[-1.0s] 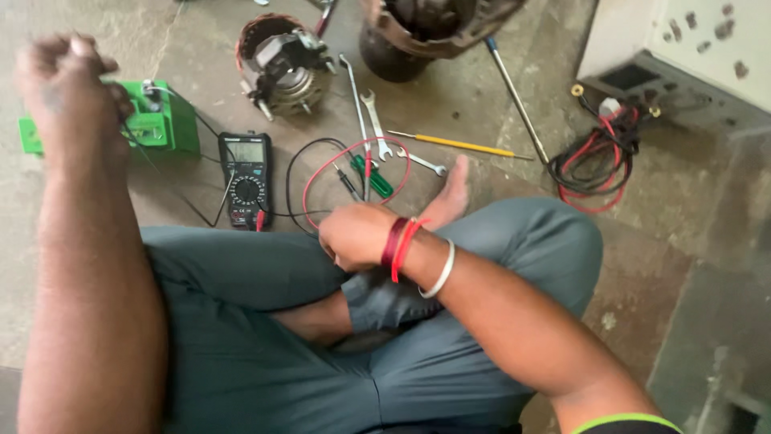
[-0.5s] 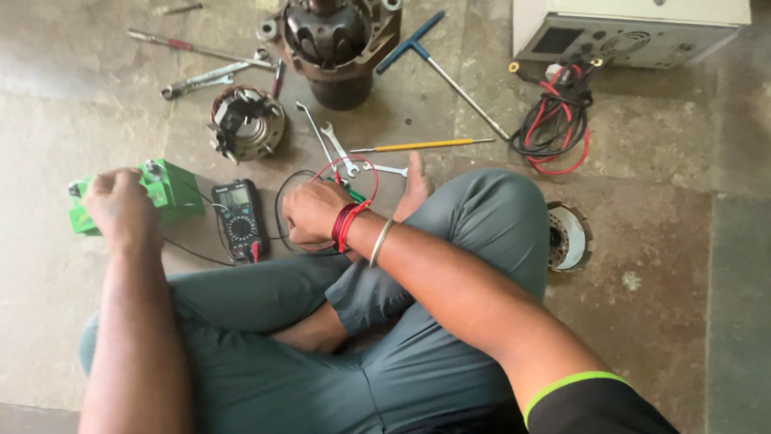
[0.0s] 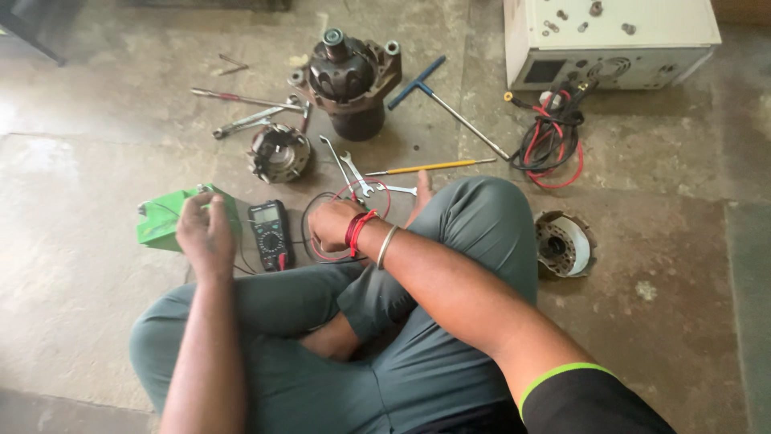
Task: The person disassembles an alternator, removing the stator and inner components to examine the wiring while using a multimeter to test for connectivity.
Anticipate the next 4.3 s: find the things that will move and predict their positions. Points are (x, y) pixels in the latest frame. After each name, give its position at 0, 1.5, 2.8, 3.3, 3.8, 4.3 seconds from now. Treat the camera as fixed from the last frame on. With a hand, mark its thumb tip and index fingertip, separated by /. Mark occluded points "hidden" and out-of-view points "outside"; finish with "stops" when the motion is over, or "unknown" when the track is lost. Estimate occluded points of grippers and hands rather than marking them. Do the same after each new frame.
alternator rotor in metal housing: (345, 82) (345, 82) (365, 97) (351, 91) (311, 119) (294, 126)
thin black battery wire: (240, 241) (171, 210) (193, 202) (177, 201) (171, 218) (161, 225)
long thin black wire: (296, 242) hidden (306, 184) (301, 178) (387, 182) (375, 167)
left hand: (214, 196)/(214, 196) (245, 133)/(240, 130) (279, 85)/(291, 92) (241, 150)/(259, 147) (245, 153)/(252, 148) (254, 144)/(247, 130)
right hand: (332, 237)/(324, 241) (312, 227)/(305, 239) (416, 123)/(410, 127) (390, 100)/(385, 93) (360, 116)/(356, 118) (400, 99)/(396, 111)

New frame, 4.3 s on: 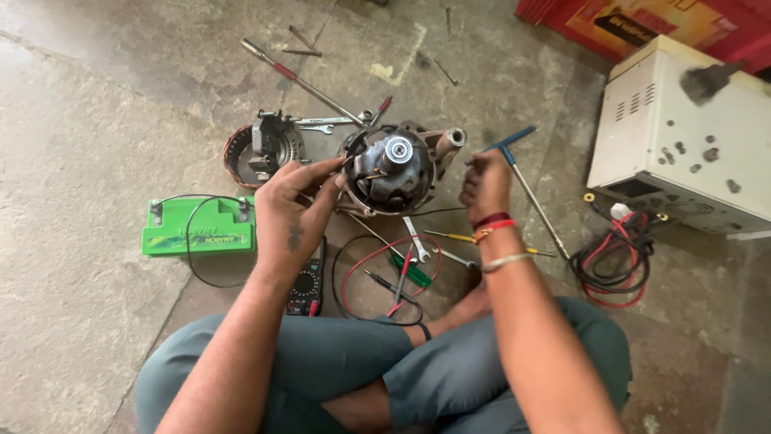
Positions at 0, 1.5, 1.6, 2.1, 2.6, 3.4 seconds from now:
thin black battery wire: (189, 259) (209, 265) stops
long thin black wire: (428, 212) (404, 224) stops
left hand: (339, 178)/(336, 159) (365, 176)/(363, 160) stops
right hand: (483, 152)/(474, 163) (421, 174)/(428, 171) (420, 175)/(428, 172) (421, 175)/(427, 171) (422, 174)/(429, 170) (426, 169)/(432, 165)

